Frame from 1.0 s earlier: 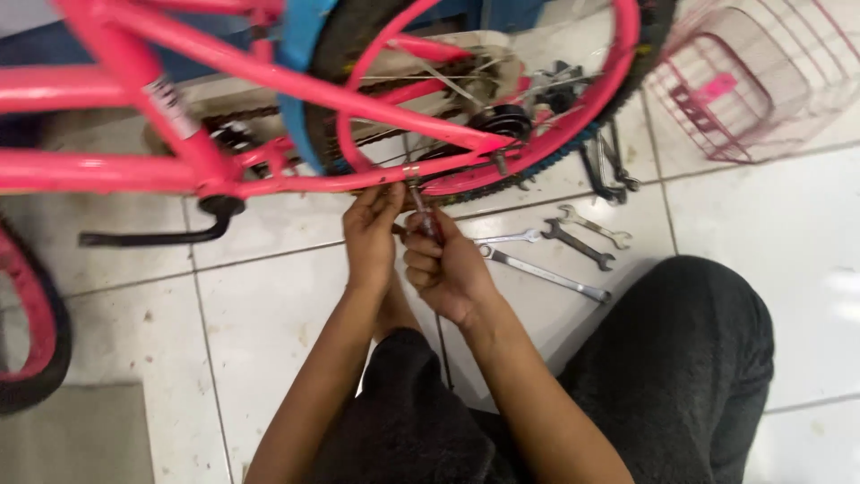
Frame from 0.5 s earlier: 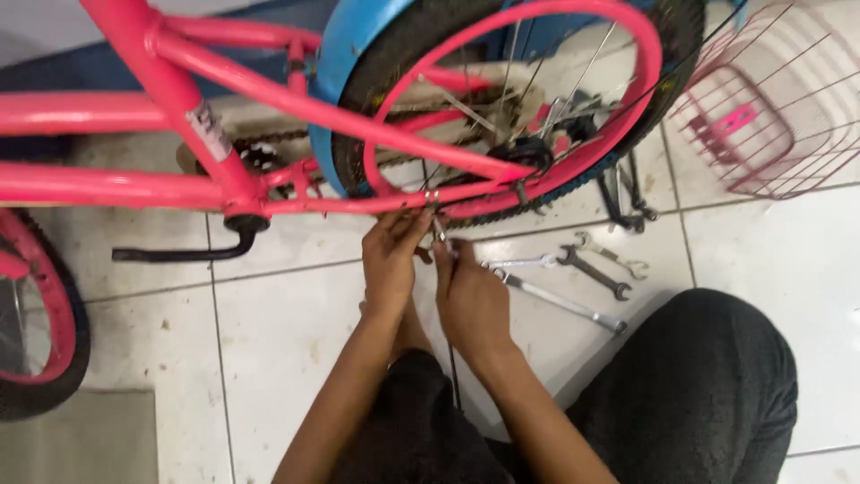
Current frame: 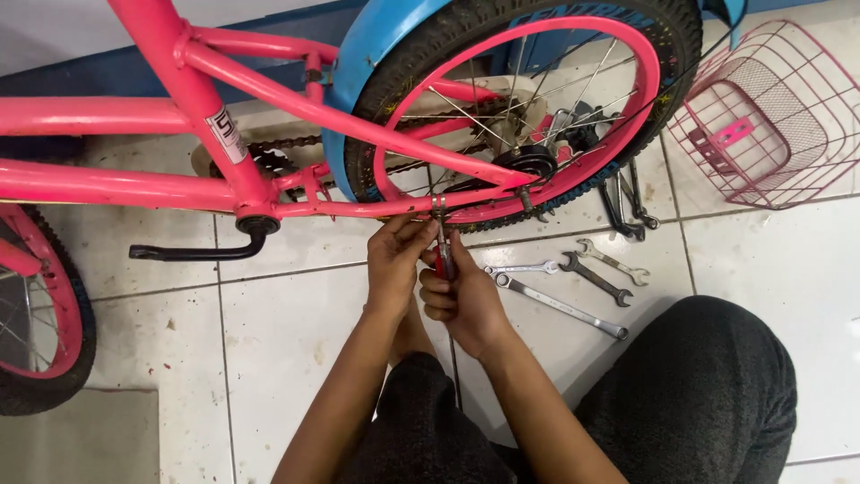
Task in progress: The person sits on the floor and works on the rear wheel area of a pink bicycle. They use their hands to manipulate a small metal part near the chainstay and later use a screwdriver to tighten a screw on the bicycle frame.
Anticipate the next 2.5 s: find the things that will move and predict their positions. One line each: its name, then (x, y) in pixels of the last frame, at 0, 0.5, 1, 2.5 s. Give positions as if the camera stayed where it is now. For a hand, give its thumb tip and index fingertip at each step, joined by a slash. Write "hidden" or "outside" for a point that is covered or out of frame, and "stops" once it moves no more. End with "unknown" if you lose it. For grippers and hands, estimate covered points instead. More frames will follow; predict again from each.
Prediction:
red-handled screwdriver: (443, 253) (439, 248) (447, 245) (484, 274)
right hand: (461, 228)/(433, 262) (423, 247)/(439, 276) (462, 229)/(455, 263) (477, 271)/(477, 305)

